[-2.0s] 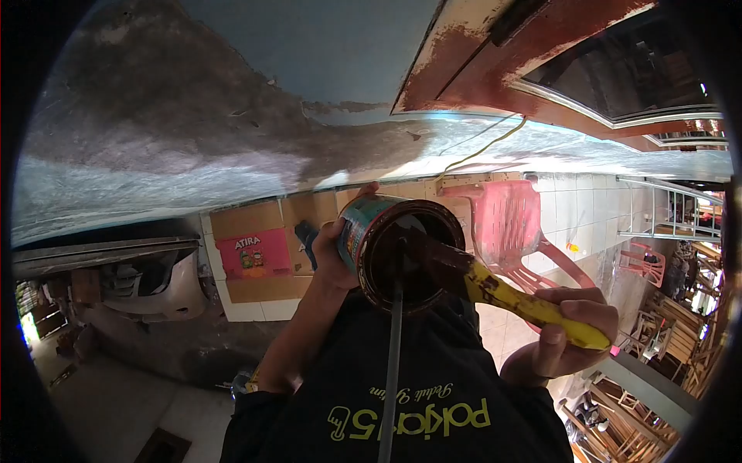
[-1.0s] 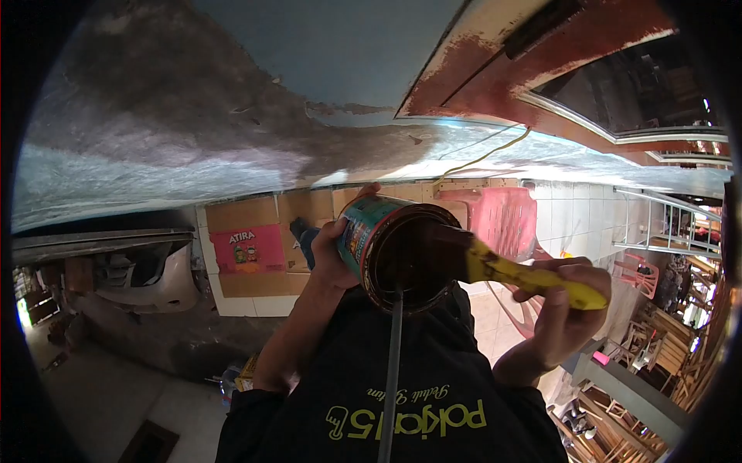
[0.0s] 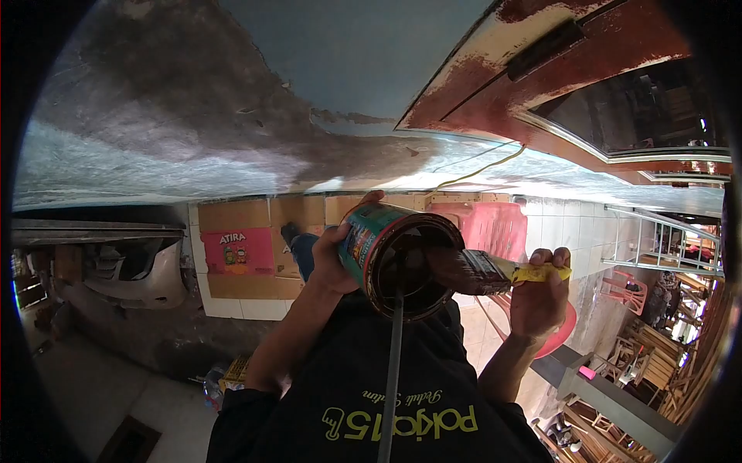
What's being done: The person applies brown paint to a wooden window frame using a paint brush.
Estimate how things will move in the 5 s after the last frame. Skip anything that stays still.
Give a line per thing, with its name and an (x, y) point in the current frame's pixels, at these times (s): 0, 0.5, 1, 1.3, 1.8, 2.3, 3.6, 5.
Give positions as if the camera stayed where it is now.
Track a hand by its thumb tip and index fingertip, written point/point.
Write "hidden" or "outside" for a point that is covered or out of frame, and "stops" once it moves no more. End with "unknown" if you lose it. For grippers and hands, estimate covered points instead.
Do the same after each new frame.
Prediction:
teal paint can with stirring rod: (401, 260) (404, 262) (404, 263) (405, 265) (406, 265) (405, 262) (420, 211) (422, 201)
yellow-handled paint brush: (501, 274) (499, 284) (506, 288) (504, 284) (523, 287) (498, 280) (558, 236) (587, 204)
left hand: (345, 223)/(381, 194) (337, 224)/(379, 195) (347, 225)/(382, 197) (350, 228)/(385, 200) (350, 230)/(386, 201) (348, 228)/(383, 198) (348, 178)/(394, 144) (355, 172)/(394, 146)
right hand: (553, 277)/(557, 258) (560, 285)/(565, 273) (565, 287)/(571, 274) (564, 283)/(570, 272) (575, 274)/(574, 264) (558, 268)/(559, 255) (625, 242)/(623, 219) (634, 190)/(616, 164)

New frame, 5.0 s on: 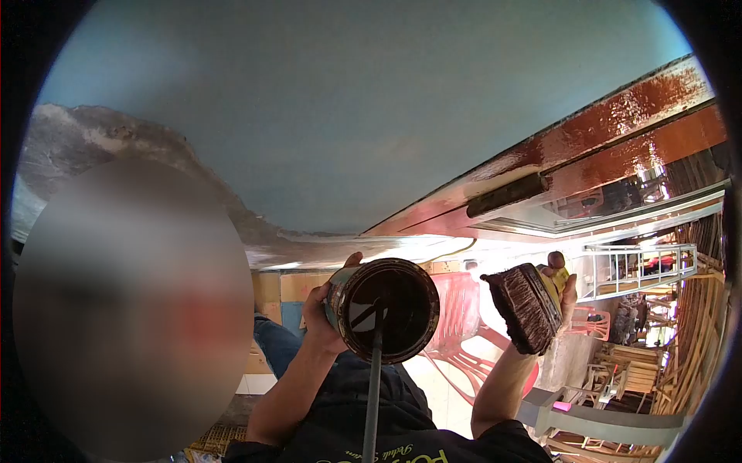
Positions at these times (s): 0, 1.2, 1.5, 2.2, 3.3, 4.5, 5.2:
teal paint can with stirring rod: (384, 309) (380, 326) stops
yellow-handled paint brush: (533, 299) (472, 323) (462, 323) (477, 307) (481, 323) (494, 305) (448, 319)
left hand: (322, 286)/(356, 257) (319, 302)/(352, 270) stops
right hand: (577, 278)/(560, 261) (541, 298)/(522, 295) (538, 297)/(518, 295) (534, 294)/(515, 294) (538, 299)/(520, 297) (522, 291)/(511, 292) (519, 306)/(503, 304)

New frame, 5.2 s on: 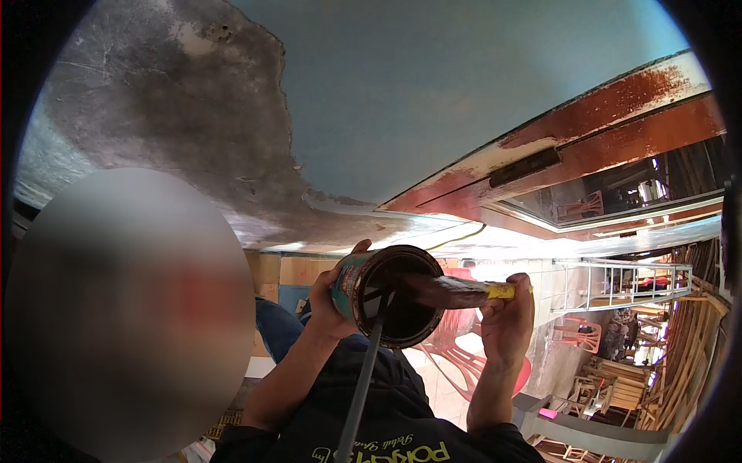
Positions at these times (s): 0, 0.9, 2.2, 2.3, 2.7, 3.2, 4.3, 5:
teal paint can with stirring rod: (390, 296) (388, 296) (403, 279) (404, 279) (392, 286) hidden hidden hidden
yellow-handled paint brush: (461, 292) (477, 284) (497, 271) (498, 266) (517, 243) (528, 226) (520, 241) (514, 242)
left hand: (332, 268)/(367, 243) (331, 270)/(366, 244) (333, 255)/(376, 223) (336, 255)/(377, 225) (330, 265)/(365, 237) unknown
right hand: (529, 282)/(514, 280) (524, 276)/(511, 273) (548, 267)/(542, 246) (551, 269)/(548, 248) (573, 274)/(578, 255) (585, 273)/(598, 251) (557, 307)/(576, 293) (547, 315)/(566, 301)

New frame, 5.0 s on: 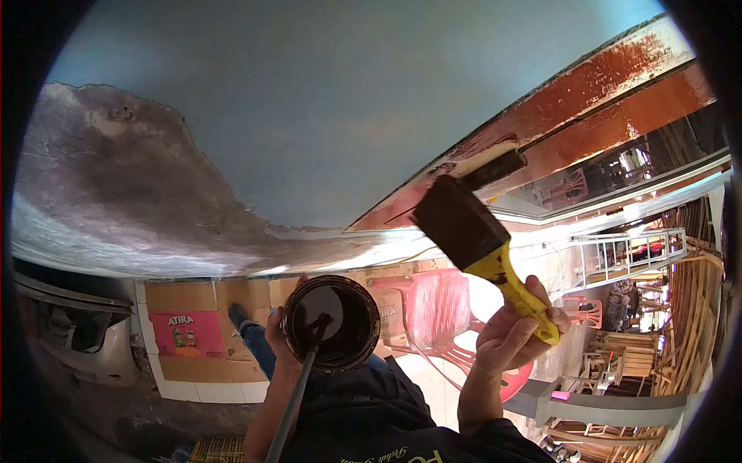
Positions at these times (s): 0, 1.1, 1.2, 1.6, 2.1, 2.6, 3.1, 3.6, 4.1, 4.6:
yellow-handled paint brush: (486, 252) (471, 250) (477, 254) (461, 261) (469, 254) (473, 252) (481, 249) (487, 251) (498, 254) (516, 250)
right hand: (530, 324)/(549, 307) (513, 322)/(533, 306) (517, 327)/(537, 312) (506, 328)/(527, 313) (509, 324)/(530, 310) (519, 325)/(540, 309) (526, 325)/(551, 306) (537, 329)/(563, 310) (543, 333)/(567, 313) (560, 337)/(584, 318)

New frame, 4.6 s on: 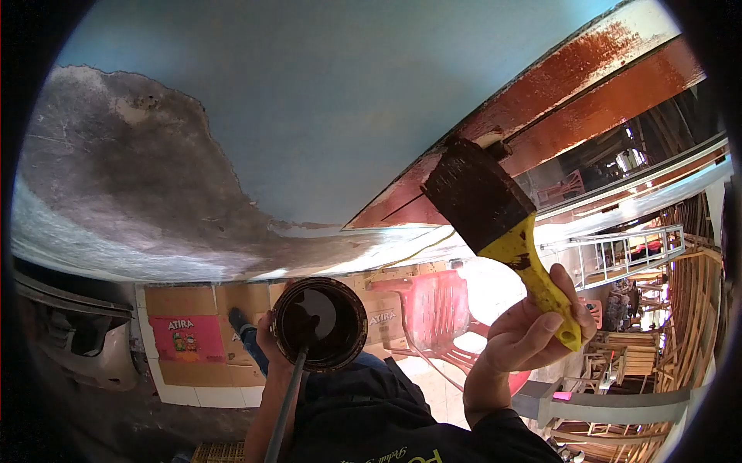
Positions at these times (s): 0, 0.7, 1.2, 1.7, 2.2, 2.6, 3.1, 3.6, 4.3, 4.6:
teal paint can with stirring rod: hidden (317, 325) (316, 325) (308, 326) (288, 341) (238, 349) (216, 333) (210, 326) stops
yellow-handled paint brush: (506, 236) (496, 239) (494, 236) (489, 239) (499, 247) (483, 253) (491, 250) (484, 265) (484, 259) (498, 255)
right hand: (554, 318)/(576, 299) (548, 319)/(568, 302) (542, 315)/(563, 293) (529, 320)/(555, 304) (501, 335)/(548, 334) (469, 346)/(516, 356) (451, 339)/(490, 356) (451, 347)/(481, 359) (449, 348)/(470, 358) (457, 349)/(488, 363)

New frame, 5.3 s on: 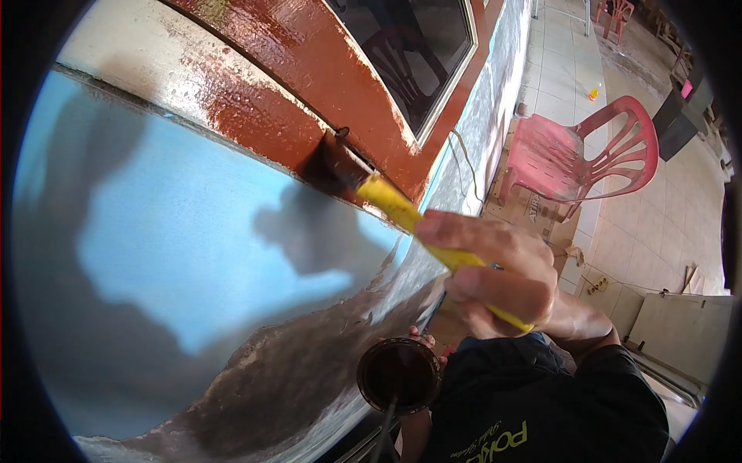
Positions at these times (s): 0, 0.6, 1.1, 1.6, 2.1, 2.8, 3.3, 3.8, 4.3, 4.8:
yellow-handled paint brush: (385, 197) (387, 210) (390, 203) (391, 196) (401, 224) (413, 200) (409, 200) (419, 211) (411, 223) (408, 223)
right hand: (456, 267)/(463, 259) (458, 278)/(466, 270) (465, 271)/(470, 264) (459, 281)/(471, 270) (464, 293)/(475, 285) (465, 272)/(475, 269) (461, 273)/(469, 272) (465, 279)/(473, 273) (467, 284)/(480, 284) (470, 276)/(478, 272)

